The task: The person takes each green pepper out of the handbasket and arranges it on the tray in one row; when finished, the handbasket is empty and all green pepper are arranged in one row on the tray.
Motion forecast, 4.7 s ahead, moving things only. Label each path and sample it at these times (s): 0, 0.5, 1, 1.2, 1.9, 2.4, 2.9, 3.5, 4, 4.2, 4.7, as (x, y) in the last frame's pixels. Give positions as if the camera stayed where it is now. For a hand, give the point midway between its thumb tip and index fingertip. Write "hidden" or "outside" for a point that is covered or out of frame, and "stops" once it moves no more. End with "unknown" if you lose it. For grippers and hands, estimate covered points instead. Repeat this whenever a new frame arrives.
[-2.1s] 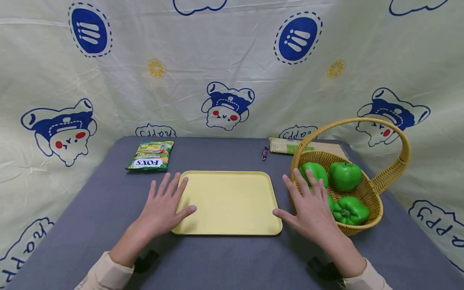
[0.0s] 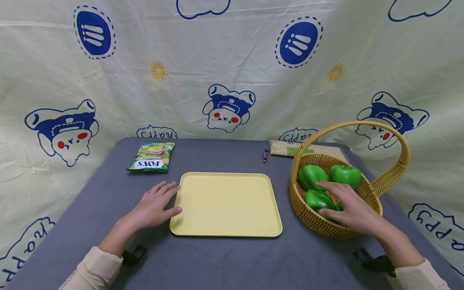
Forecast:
green bell pepper: (318, 201) (318, 201) (318, 201) (318, 201) (317, 201) (315, 194) (313, 183) (286, 181) (257, 181) (246, 183) (228, 188)
right hand: (323, 196) (321, 199) (318, 202) (318, 202) (320, 201) (323, 191) (326, 181) (303, 179) (273, 179) (262, 182) (241, 186)

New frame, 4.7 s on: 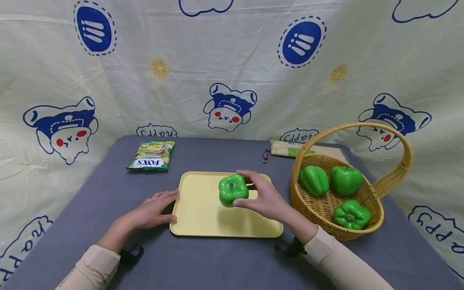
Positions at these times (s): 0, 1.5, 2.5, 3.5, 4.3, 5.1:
green bell pepper: (233, 190) (204, 196) (191, 197) (187, 197) stops
right hand: (243, 186) (214, 191) (201, 192) (199, 192) (231, 181) (283, 177)

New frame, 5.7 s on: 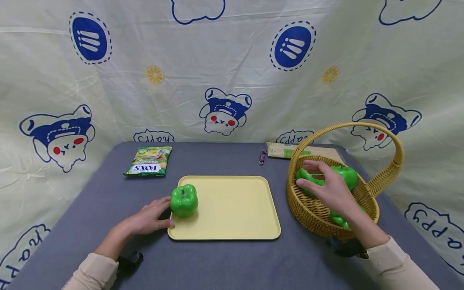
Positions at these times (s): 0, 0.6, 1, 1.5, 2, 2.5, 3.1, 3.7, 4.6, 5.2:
right hand: (308, 170) (320, 161) (326, 154) (320, 153) (314, 159) (313, 163) (312, 168) (309, 174) stops

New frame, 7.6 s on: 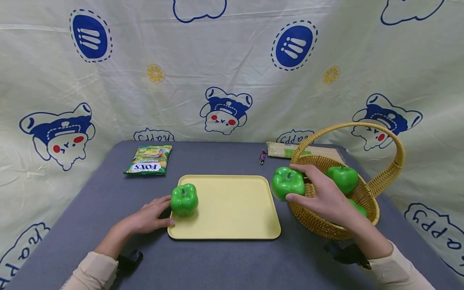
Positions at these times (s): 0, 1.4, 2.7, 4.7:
green bell pepper: (288, 184) (234, 192) (215, 198) (211, 201)
right hand: (295, 180) (242, 189) (224, 193) (267, 184)

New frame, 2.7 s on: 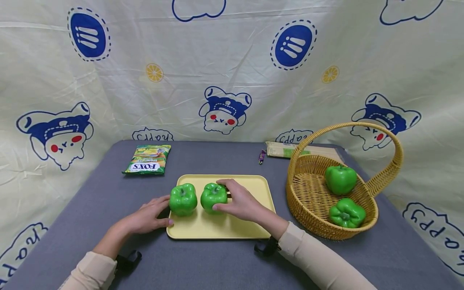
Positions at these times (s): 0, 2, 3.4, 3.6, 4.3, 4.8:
right hand: (223, 193) (267, 183) (325, 186) (329, 187) (343, 205) (346, 208)

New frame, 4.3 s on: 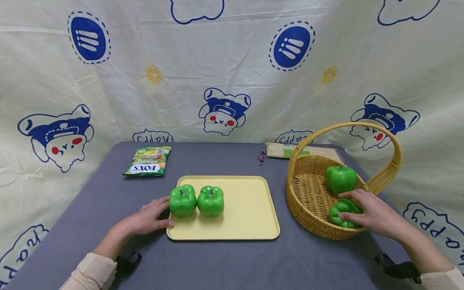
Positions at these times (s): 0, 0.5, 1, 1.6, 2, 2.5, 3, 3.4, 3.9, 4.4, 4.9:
green bell pepper: (345, 214) (345, 214) (343, 212) (340, 210) (340, 210) (338, 207) (330, 196) (315, 189) (293, 186) (270, 187) (255, 190)
right hand: (343, 205) (346, 208) (345, 208) (342, 204) (340, 203) (339, 199) (334, 190) (322, 185) (302, 183) (281, 185) (265, 188)

